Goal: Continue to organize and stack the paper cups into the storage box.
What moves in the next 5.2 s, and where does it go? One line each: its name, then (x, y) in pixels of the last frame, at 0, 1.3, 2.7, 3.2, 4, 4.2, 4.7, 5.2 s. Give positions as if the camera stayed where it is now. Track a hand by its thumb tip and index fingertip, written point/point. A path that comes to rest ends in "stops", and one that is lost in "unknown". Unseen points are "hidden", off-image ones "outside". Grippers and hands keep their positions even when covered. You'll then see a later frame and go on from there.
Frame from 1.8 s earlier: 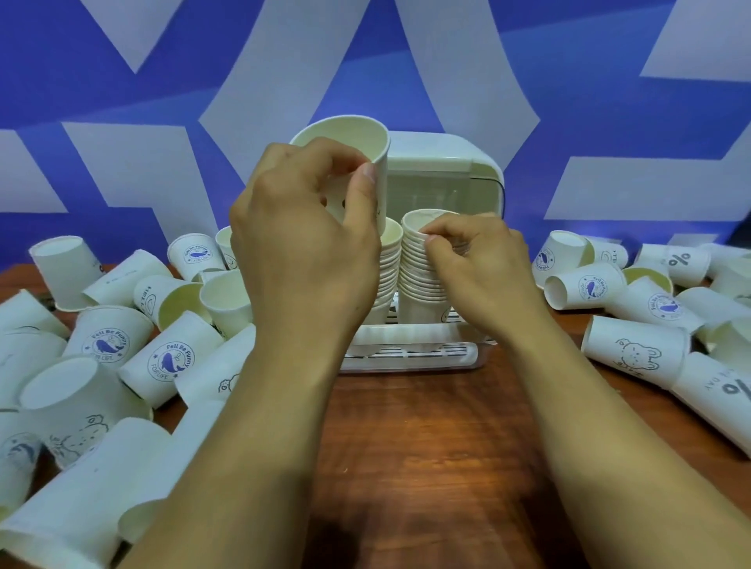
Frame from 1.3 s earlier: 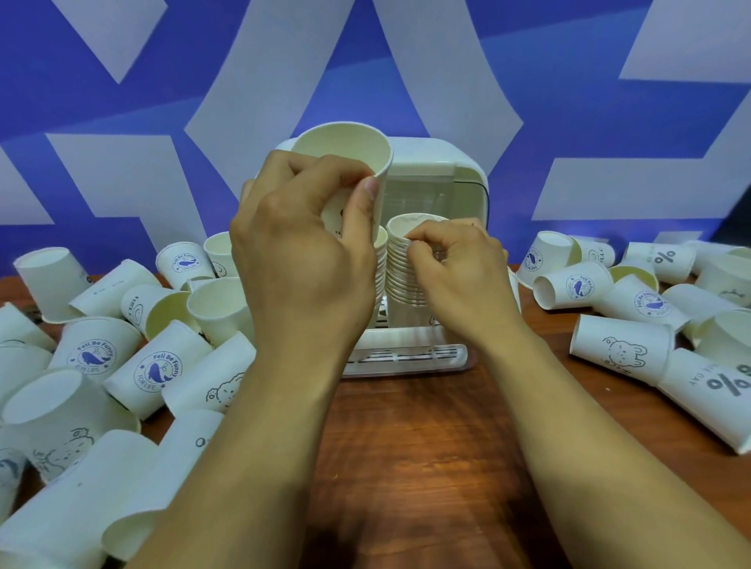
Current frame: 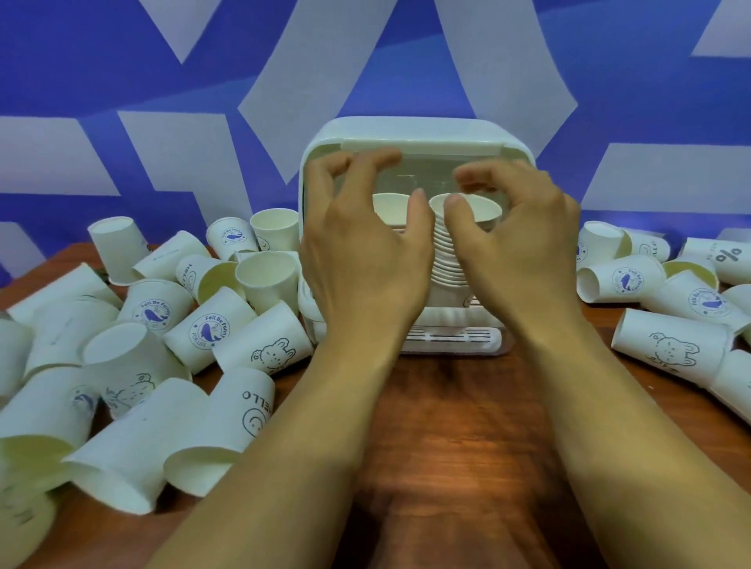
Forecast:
paper cup with blue whale logo: (138, 446) (136, 444) (248, 369) (369, 143) (382, 155) (383, 158) (381, 164) (389, 176)
HELLO smiley paper cup: (225, 431) (199, 464) (365, 230) (508, 133) (488, 181) (484, 185) (467, 214) (469, 214)
left hand: (418, 186)/(400, 147) (156, 455)/(143, 416) (232, 421)/(222, 408) (361, 182)/(360, 154) (374, 157)/(380, 145) (383, 156)/(388, 144) (391, 168)/(398, 151) (408, 186)/(414, 177)
right hand: (456, 187)/(453, 170) (231, 441)/(213, 419) (384, 215)/(381, 218) (534, 136)/(520, 132) (487, 188)/(469, 186) (478, 193)/(465, 199) (455, 222)/(445, 239) (454, 222)/(442, 237)

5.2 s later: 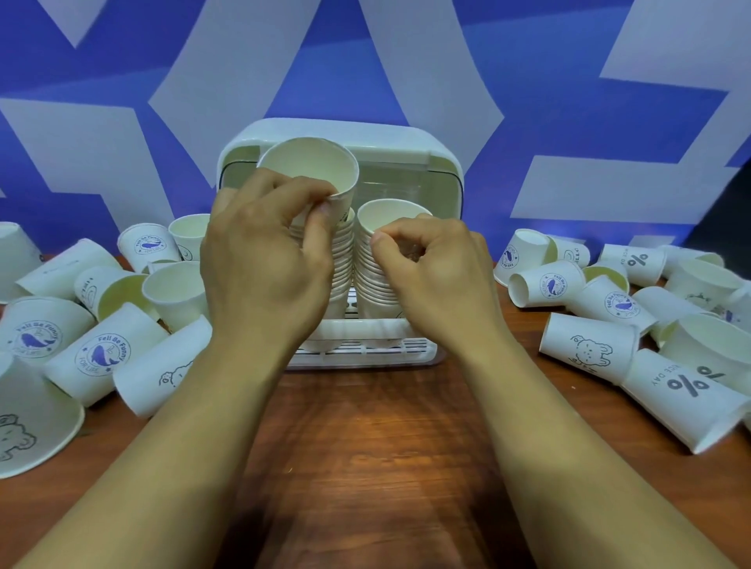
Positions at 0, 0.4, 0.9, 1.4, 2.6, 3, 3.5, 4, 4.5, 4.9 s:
paper cup with blue whale logo: (311, 182) (309, 184) (324, 213) (317, 216) stops
paper cup with blue whale logo: (106, 354) (106, 354) (106, 354) (106, 354) (88, 349) hidden hidden hidden hidden (204, 139)
paper cup with cartoon animal: (163, 370) (163, 370) (163, 370) (163, 370) (163, 370) (174, 406) (192, 408) (186, 412) (176, 386) (366, 140)
left hand: (324, 193)/(333, 184) (311, 199)/(327, 191) (331, 216)/(346, 202) (342, 233)/(336, 184) (153, 347)/(163, 335) (130, 351)/(155, 314) (151, 357)/(166, 316) (152, 348)/(152, 353) (105, 328)/(128, 304) (207, 134)/(205, 128)
right hand: (379, 231)/(368, 247) (379, 232)/(368, 244) (378, 233)/(367, 247) (372, 235)/(380, 197) (196, 406)/(207, 370) (237, 370)/(218, 351) (251, 367)/(231, 351) (246, 370)/(229, 351) (245, 349)/(224, 327) (451, 140)/(435, 123)

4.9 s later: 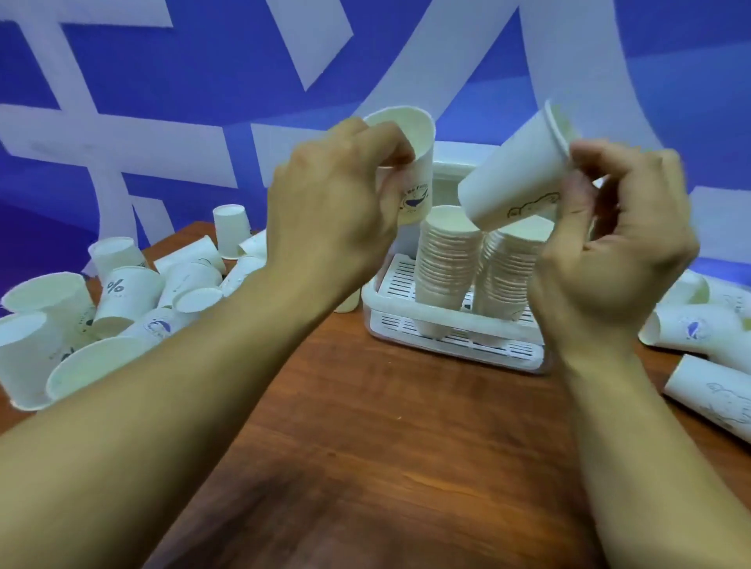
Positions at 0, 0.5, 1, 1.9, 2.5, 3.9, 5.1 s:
paper cup with blue whale logo: (405, 164) (475, 150) (459, 169) (456, 185) (463, 216) hidden hidden
paper cup with cartoon animal: (519, 170) (560, 181) (520, 210) (515, 219) (514, 221) hidden hidden
stack of nested paper cups: (446, 265) (446, 265) (446, 265) (446, 265) (446, 265) (434, 230) (422, 217)
stack of nested paper cups: (508, 276) (508, 276) (508, 276) (508, 276) (508, 276) (485, 239) (469, 229)
left hand: (411, 162)/(408, 157) (473, 156)/(472, 154) (463, 166)/(467, 161) (453, 179)/(460, 171) (461, 220)/(471, 220) (449, 245)/(415, 205) (434, 233)/(397, 200)
right hand: (591, 174)/(579, 160) (614, 183)/(598, 176) (550, 225)/(536, 217) (527, 234)/(514, 226) (526, 234)/(511, 225) (455, 258)/(511, 225) (446, 244)/(492, 227)

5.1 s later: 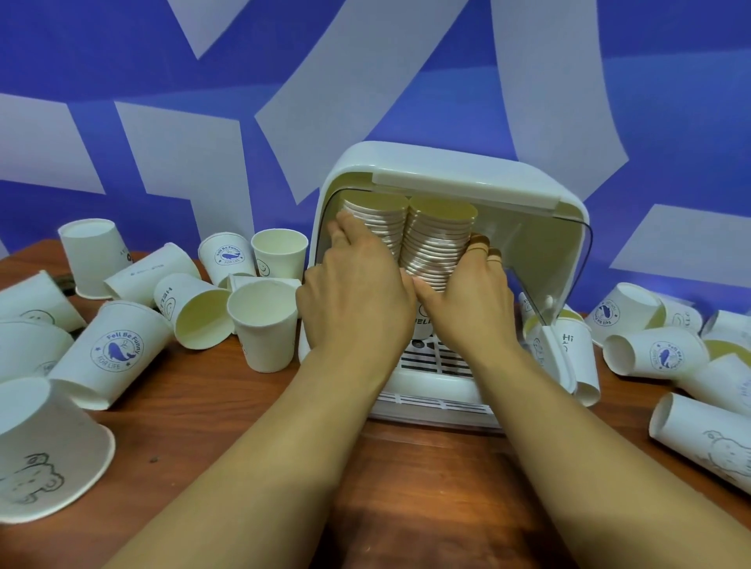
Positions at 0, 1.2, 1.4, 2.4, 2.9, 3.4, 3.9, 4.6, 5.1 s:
white paper cup with blue logo: (265, 323) (241, 329) (248, 332) (109, 353) (82, 370) (179, 279) (435, 289) (416, 323) (411, 332)
white paper cup with cartoon print: hidden hidden hidden hidden hidden hidden (397, 314) (374, 329) (375, 333)
left hand: (394, 264)/(343, 219) (146, 493)/(137, 433) (151, 468)/(143, 415) outside outside outside/(13, 428) (375, 317)/(391, 294) (364, 337)/(376, 324) (388, 318)/(377, 299)
right hand: (407, 274)/(460, 251) (189, 388)/(205, 334) (195, 378)/(208, 312) (71, 429)/(77, 403) (43, 446)/(44, 414) (139, 328)/(152, 317) (425, 284)/(430, 279) (416, 333)/(433, 311) (394, 313)/(412, 303)

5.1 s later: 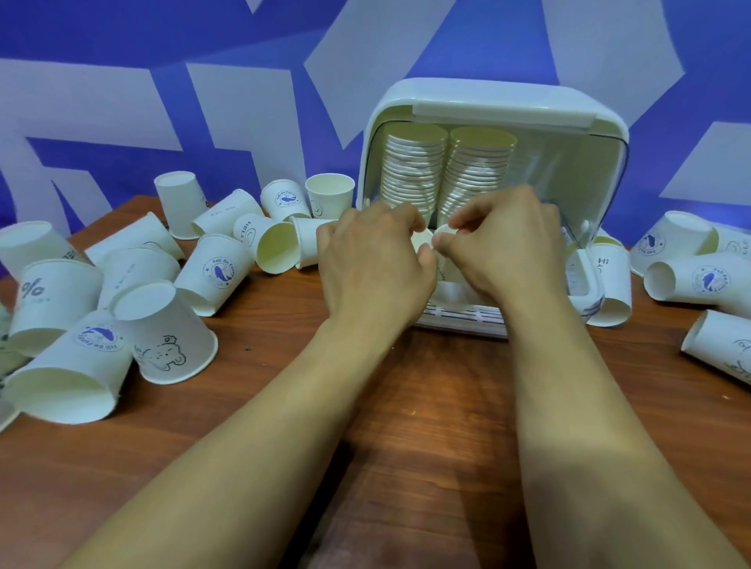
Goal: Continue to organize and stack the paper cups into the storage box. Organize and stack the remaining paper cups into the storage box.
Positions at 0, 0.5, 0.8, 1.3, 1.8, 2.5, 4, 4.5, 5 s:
white paper cup with blue logo: (451, 252) (462, 264) stops
white paper cup with cartoon print: (419, 246) (417, 257) stops
paper cup with blue whale logo: (77, 370) (77, 370) (77, 370) (58, 363) (112, 345) (209, 306) (408, 239) (410, 238) (421, 247)
paper cup with elephant drawing: (165, 332) (165, 332) (165, 332) (152, 346) (208, 356) (282, 284) (458, 244) (458, 244) (469, 251)
left hand: (430, 233)/(420, 218) (208, 309)/(202, 271) (96, 361)/(72, 350) (124, 383)/(99, 364) (146, 389)/(114, 373) (190, 336)/(147, 287) (414, 246)/(429, 236) (414, 243)/(426, 228) (232, 279)/(233, 251)
right hand: (435, 232)/(451, 223) (256, 257)/(263, 246) (121, 340)/(116, 262) (113, 363)/(108, 293) (164, 385)/(189, 308) (275, 276)/(299, 289) (448, 234)/(463, 248) (441, 234)/(471, 235) (258, 249)/(270, 244)

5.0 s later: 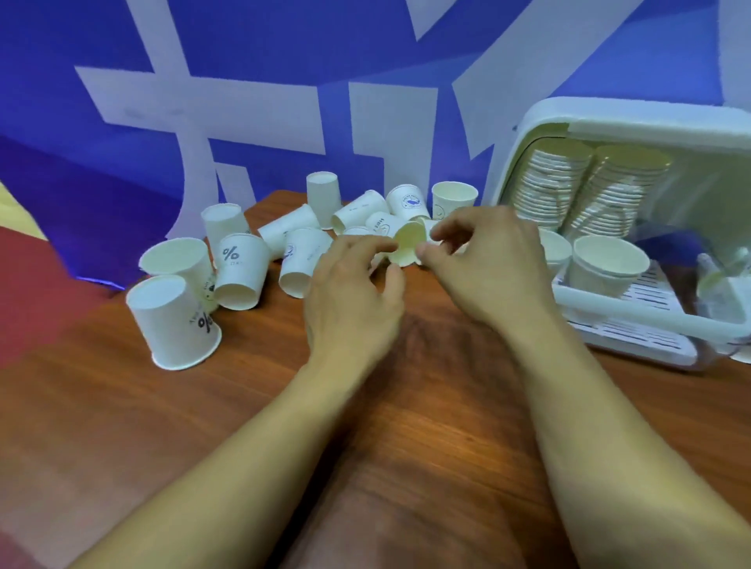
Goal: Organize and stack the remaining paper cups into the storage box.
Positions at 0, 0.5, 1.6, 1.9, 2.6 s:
white paper cup with small lettering: (304, 260) (307, 247) (377, 256) (419, 221) (552, 210)
paper cup with blue whale logo: (361, 241) (346, 259) (424, 282) (505, 203) (628, 231)
left hand: (394, 263)/(396, 241) (320, 266)/(309, 246) (368, 258)/(366, 263) (417, 248)/(419, 246) (574, 206)/(567, 219)
right hand: (423, 240)/(429, 238) (338, 234)/(359, 207) (423, 251)/(422, 252) (520, 195)/(517, 196) (638, 209)/(638, 230)

